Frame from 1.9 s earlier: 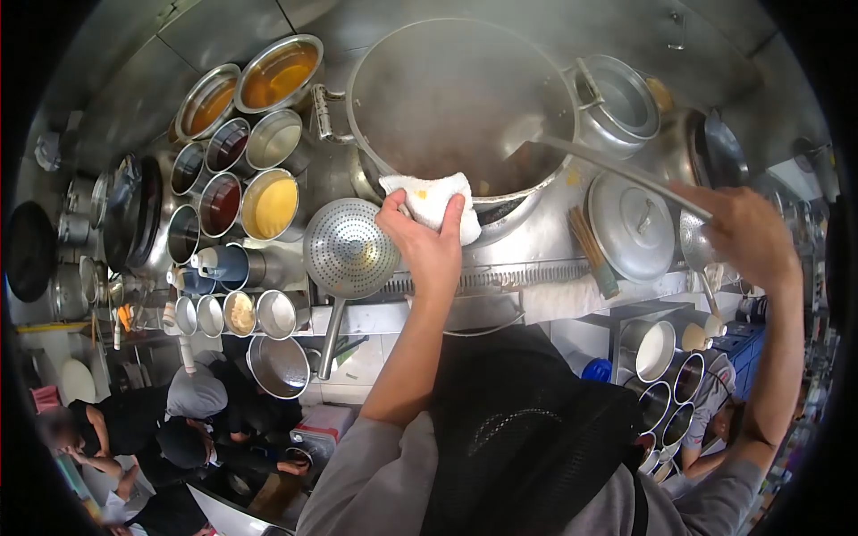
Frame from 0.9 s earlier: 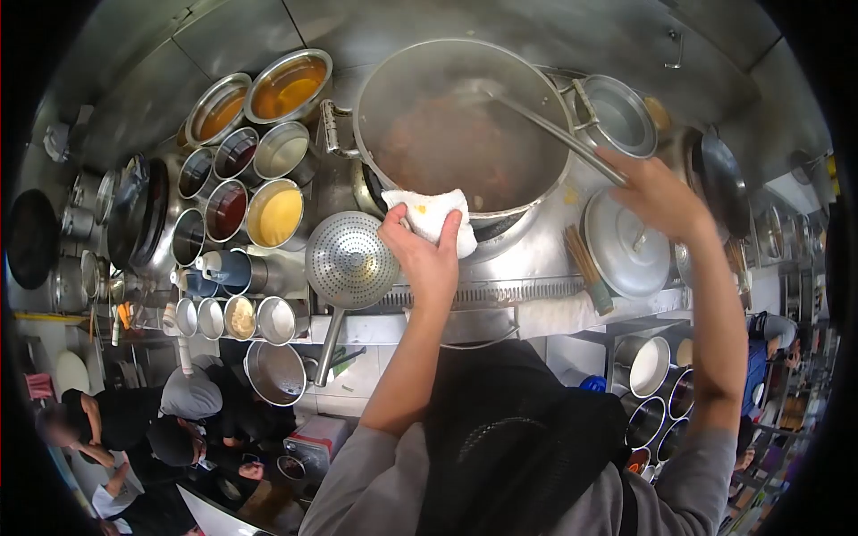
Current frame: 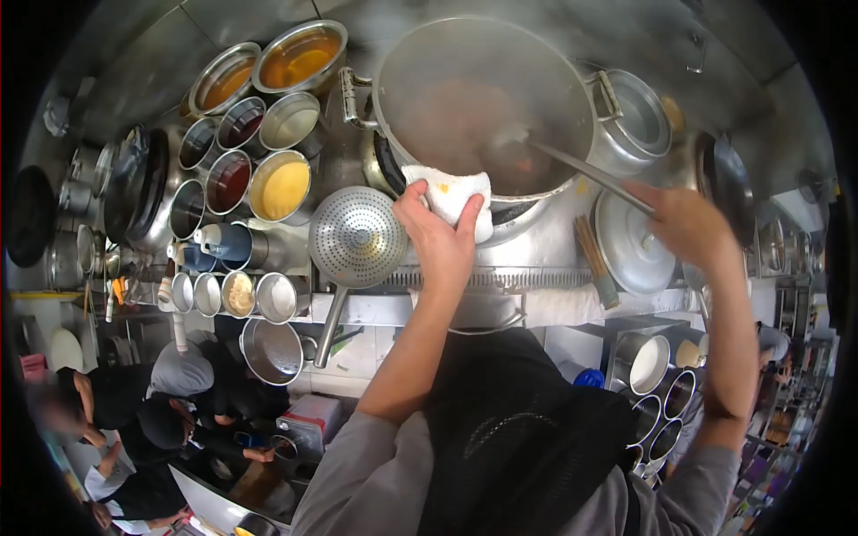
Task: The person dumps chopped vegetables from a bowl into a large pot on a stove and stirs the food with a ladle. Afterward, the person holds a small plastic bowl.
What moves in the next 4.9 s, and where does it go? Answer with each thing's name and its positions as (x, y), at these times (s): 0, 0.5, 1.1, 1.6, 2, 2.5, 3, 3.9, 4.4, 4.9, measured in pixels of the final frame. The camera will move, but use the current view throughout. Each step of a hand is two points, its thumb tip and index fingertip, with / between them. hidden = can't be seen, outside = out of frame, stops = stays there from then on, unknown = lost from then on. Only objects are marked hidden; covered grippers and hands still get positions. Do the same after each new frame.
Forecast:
long-handled metal ladle: (574, 163) (581, 136) (596, 175) (561, 166) (521, 144) (568, 139) (602, 142) (555, 183) stops
folded white cloth: (450, 196) (452, 200) (367, 293) (372, 292) (380, 278) (383, 284) (388, 290) (393, 304) (391, 308) (385, 308)
left hand: (479, 200)/(418, 185) (473, 200)/(416, 185) (332, 288)/(370, 256) (334, 288)/(374, 261) (343, 270)/(384, 247) (348, 274)/(386, 253) (352, 276)/(392, 257) (405, 311)/(387, 296) (400, 320)/(368, 295) (397, 318)/(361, 301)
right hand: (662, 221)/(637, 180) (623, 276)/(636, 235) (640, 275)/(646, 233) (624, 225)/(609, 188) (596, 206)/(575, 169) (649, 211)/(630, 169) (652, 270)/(659, 227) (594, 244)/(588, 213) (591, 231)/(582, 205) (590, 225)/(577, 209)

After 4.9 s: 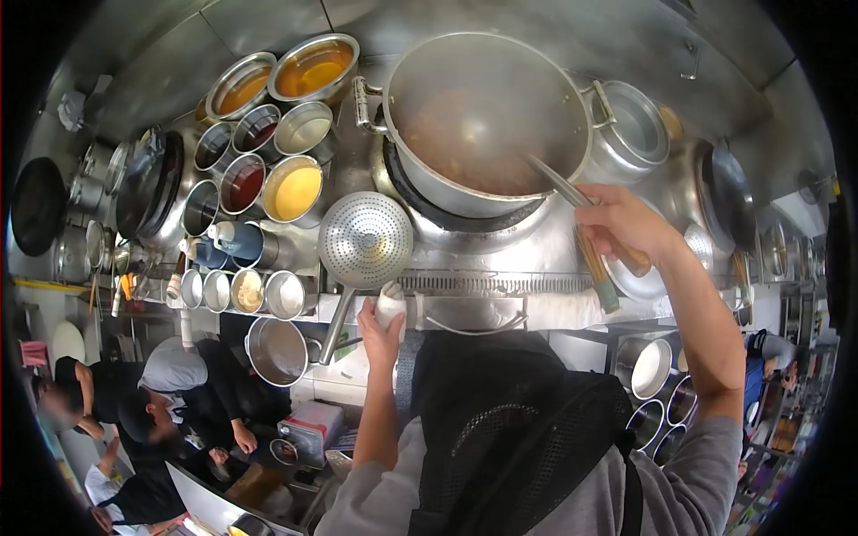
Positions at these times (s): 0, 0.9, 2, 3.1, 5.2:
long-handled metal ladle: (550, 177) (585, 191) (542, 209) (284, 319) (212, 281)
left hand: (401, 317)/(366, 299) (471, 303)/(453, 284) (592, 253)/(586, 239) (377, 412)/(375, 406) (354, 401)/(348, 393)
right hand: (580, 216)/(570, 204) (623, 247)/(607, 224) (636, 319)/(643, 284) unknown

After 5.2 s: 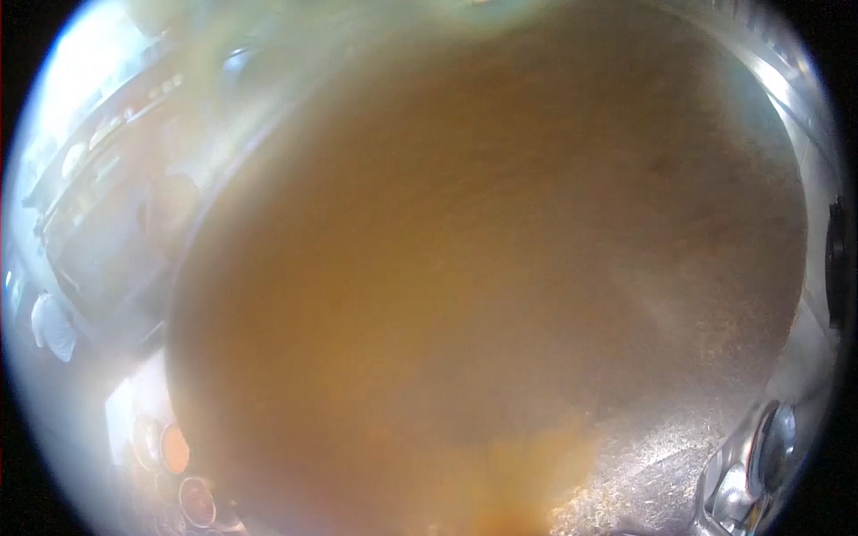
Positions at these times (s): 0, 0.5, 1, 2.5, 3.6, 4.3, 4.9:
long-handled metal ladle: (496, 288) (599, 450) (709, 453) (745, 383) (741, 374) (754, 338) (776, 348)
left hand: (423, 461)/(416, 453) (414, 485)/(413, 481) (449, 453)/(443, 456) (495, 480)/(493, 484) (487, 489)/(476, 494) (491, 477)/(473, 469) (525, 425)/(509, 397)

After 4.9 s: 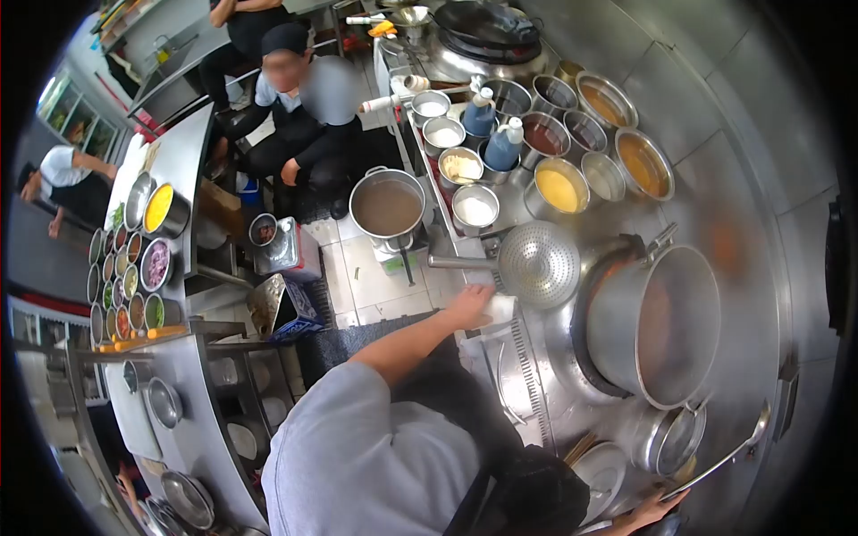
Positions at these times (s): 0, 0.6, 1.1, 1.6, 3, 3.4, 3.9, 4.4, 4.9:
long-handled metal ladle: (724, 462) (708, 396) (664, 349) (685, 413) (708, 400) (672, 391) (663, 371) (682, 407) (673, 359)
folded white cloth: (499, 308) (519, 295) (618, 323) (628, 338) stops
left hand: (488, 321)/(491, 285) (521, 289)/(524, 285) (622, 309)/(618, 305) (640, 341)/(621, 313) stops
right hand: (668, 488)/(690, 486) (656, 462)/(679, 450) (663, 371)/(665, 365) (683, 479)/(695, 446) (721, 470)/(726, 434) (675, 440)/(677, 416) (656, 397)/(664, 383) (668, 471)/(684, 444) (667, 371)/(664, 371)

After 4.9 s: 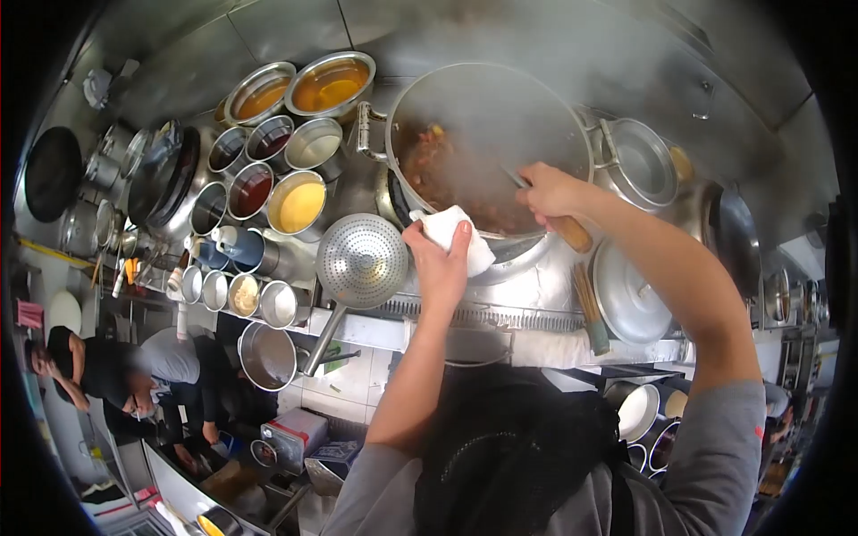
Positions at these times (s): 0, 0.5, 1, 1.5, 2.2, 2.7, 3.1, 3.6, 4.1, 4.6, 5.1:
long-handled metal ladle: (516, 181) (596, 208) (580, 195) (523, 187) (520, 208) (521, 162) (510, 211) (579, 185) (529, 174) (590, 208) (542, 211)
right hand: (525, 197)/(525, 197) (681, 247)/(643, 205) (657, 213)/(628, 192) (567, 222)/(554, 191) (566, 260)/(557, 228) (531, 201)/(536, 178) (591, 256)/(557, 215) (676, 202)/(633, 175) (565, 209)/(550, 178) (686, 268)/(651, 217) (604, 248)/(585, 213)

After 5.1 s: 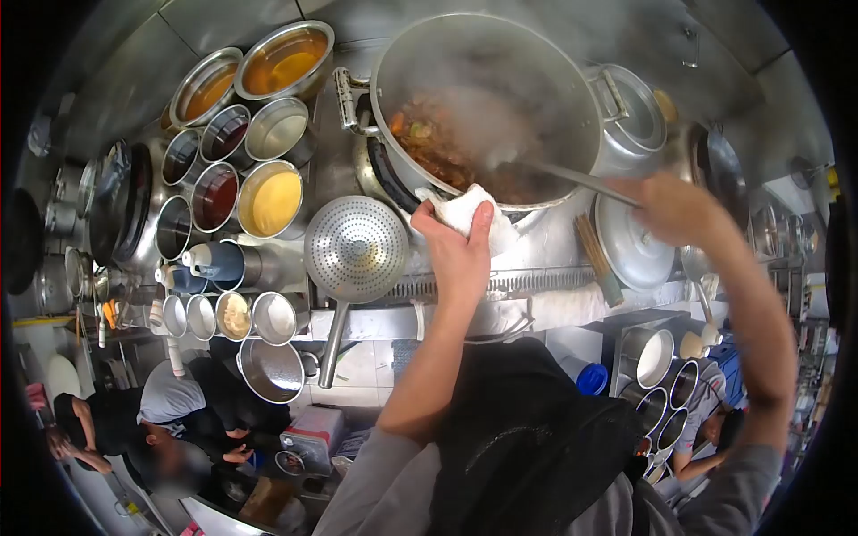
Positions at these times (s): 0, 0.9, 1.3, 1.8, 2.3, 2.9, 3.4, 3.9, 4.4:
long-handled metal ladle: (570, 176) (628, 162) (565, 115) (613, 144) (597, 171) (604, 172) (606, 175) (645, 203) (571, 159)
folded white cloth: (471, 216) (469, 216) (468, 221) (378, 319) (383, 336) (382, 319) (407, 279) (443, 204) (440, 193)
left hand: (488, 203)/(432, 202) (487, 205)/(429, 200) (477, 211)/(426, 204) (367, 308)/(363, 294) (385, 330)/(365, 317) (362, 308)/(384, 298) (376, 268)/(413, 251) (424, 192)/(397, 186) (469, 189)/(394, 178)
right hand: (641, 214)/(616, 176) (715, 225)/(686, 183) (637, 172)/(614, 136) (693, 246)/(678, 194) (610, 281)/(624, 248) (616, 282)/(629, 247) (638, 291)/(649, 250) (722, 280)/(707, 233) (610, 200)/(600, 171)

